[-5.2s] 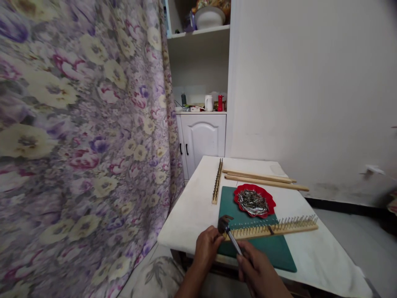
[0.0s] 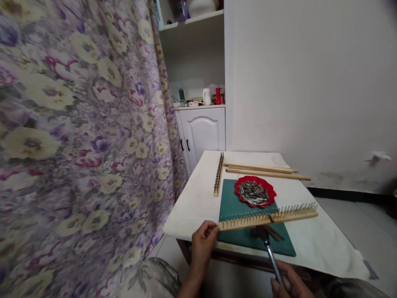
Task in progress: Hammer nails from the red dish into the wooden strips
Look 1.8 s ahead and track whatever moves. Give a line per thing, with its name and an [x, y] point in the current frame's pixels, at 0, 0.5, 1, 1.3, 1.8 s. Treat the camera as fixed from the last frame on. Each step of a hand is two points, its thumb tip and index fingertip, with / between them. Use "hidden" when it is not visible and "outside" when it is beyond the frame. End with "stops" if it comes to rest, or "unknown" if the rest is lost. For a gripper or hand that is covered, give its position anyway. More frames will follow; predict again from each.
claw hammer: hidden hidden [254, 246] [232, 233] [230, 236]
left hand: [219, 229]/[220, 231] [216, 220]/[218, 223] stops

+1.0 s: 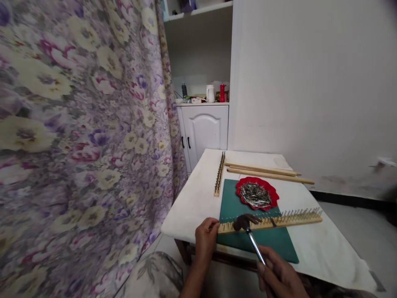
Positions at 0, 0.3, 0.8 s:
claw hammer: [258, 252] [235, 237] [233, 240]
right hand: [252, 256]/[247, 248] [232, 239]/[228, 235] [230, 241]/[226, 236]

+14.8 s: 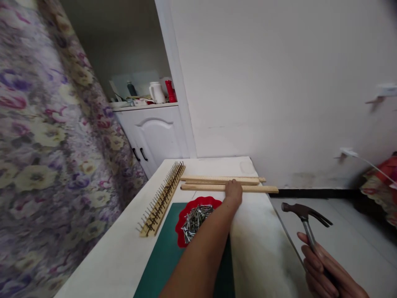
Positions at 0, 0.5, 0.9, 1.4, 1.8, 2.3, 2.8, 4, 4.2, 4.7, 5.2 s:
claw hammer: [312, 242] [322, 244] [389, 281] outside [323, 288] [299, 278] [286, 272] [276, 272] [278, 272] [264, 284] outside
wooden strip with rows of holes: [230, 188] [234, 186] [238, 176] [140, 295] outside outside outside outside stops
steel nail: hidden hidden hidden hidden hidden hidden hidden hidden hidden [229, 277] [235, 297]
left hand: [237, 191]/[237, 186] [239, 190]/[241, 186] [243, 180]/[245, 178] outside/[163, 280] outside/[169, 290] outside/[173, 282] outside/[170, 280] unknown
right hand: [317, 252]/[301, 238] [325, 250]/[308, 237] [379, 276]/[367, 254] [349, 292]/[335, 266] [317, 283]/[303, 259] [295, 270]/[284, 254] [280, 264]/[273, 252] [271, 268]/[264, 261] [274, 271]/[267, 262] [253, 281]/[253, 270] outside/[252, 289]

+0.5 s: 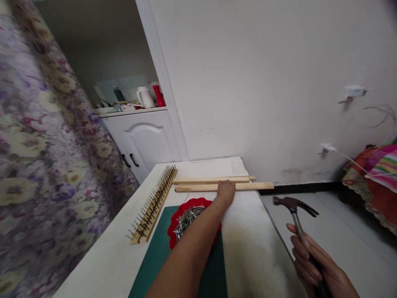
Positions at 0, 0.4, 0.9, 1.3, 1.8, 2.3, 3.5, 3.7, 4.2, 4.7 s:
claw hammer: [301, 233] [351, 259] [327, 277] [299, 272] [280, 266] [268, 263] [260, 264] [262, 263] [249, 277] [249, 292]
wooden strip with rows of holes: [225, 187] [226, 177] outside outside outside outside outside stops
steel nail: hidden hidden hidden hidden hidden hidden hidden hidden [218, 274] [223, 292]
left hand: [230, 190]/[231, 186] [231, 180]/[233, 178] outside/[154, 286] outside/[162, 296] outside/[165, 287] outside/[162, 286] unknown
right hand: [303, 239]/[289, 229] [344, 256]/[335, 238] [320, 273]/[309, 251] [294, 269]/[283, 248] [276, 260]/[267, 246] [263, 256]/[258, 246] [255, 260]/[250, 255] [258, 263]/[253, 255] [239, 275]/[240, 265] [237, 297]/[239, 283]

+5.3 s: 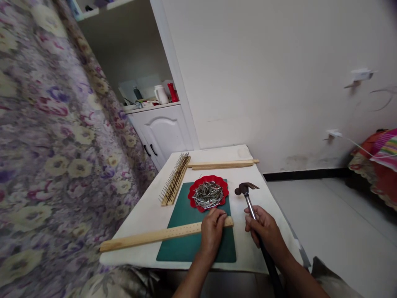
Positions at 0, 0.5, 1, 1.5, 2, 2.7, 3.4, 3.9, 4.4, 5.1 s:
claw hammer: [253, 215] [249, 217] [246, 221] [243, 225] [243, 227] [244, 219] [242, 213] [241, 214] [243, 214] [247, 219]
steel nail: hidden hidden hidden hidden hidden hidden hidden hidden [209, 200] [234, 227]
left hand: [224, 215]/[227, 219] [225, 215]/[228, 218] [227, 215]/[229, 219] [226, 216]/[228, 221] [226, 216]/[228, 220] [212, 229]/[215, 223] [198, 203]/[202, 205] [203, 199]/[204, 203] [210, 201]/[211, 201] [234, 228]/[235, 231]
right hand: [246, 215]/[247, 213] [242, 217]/[243, 215] [246, 223]/[239, 218] [242, 229]/[235, 221] [241, 231]/[235, 222] [242, 220]/[237, 212] [240, 215]/[237, 209] [238, 214]/[236, 209] [237, 214]/[236, 205] [239, 221]/[239, 206]

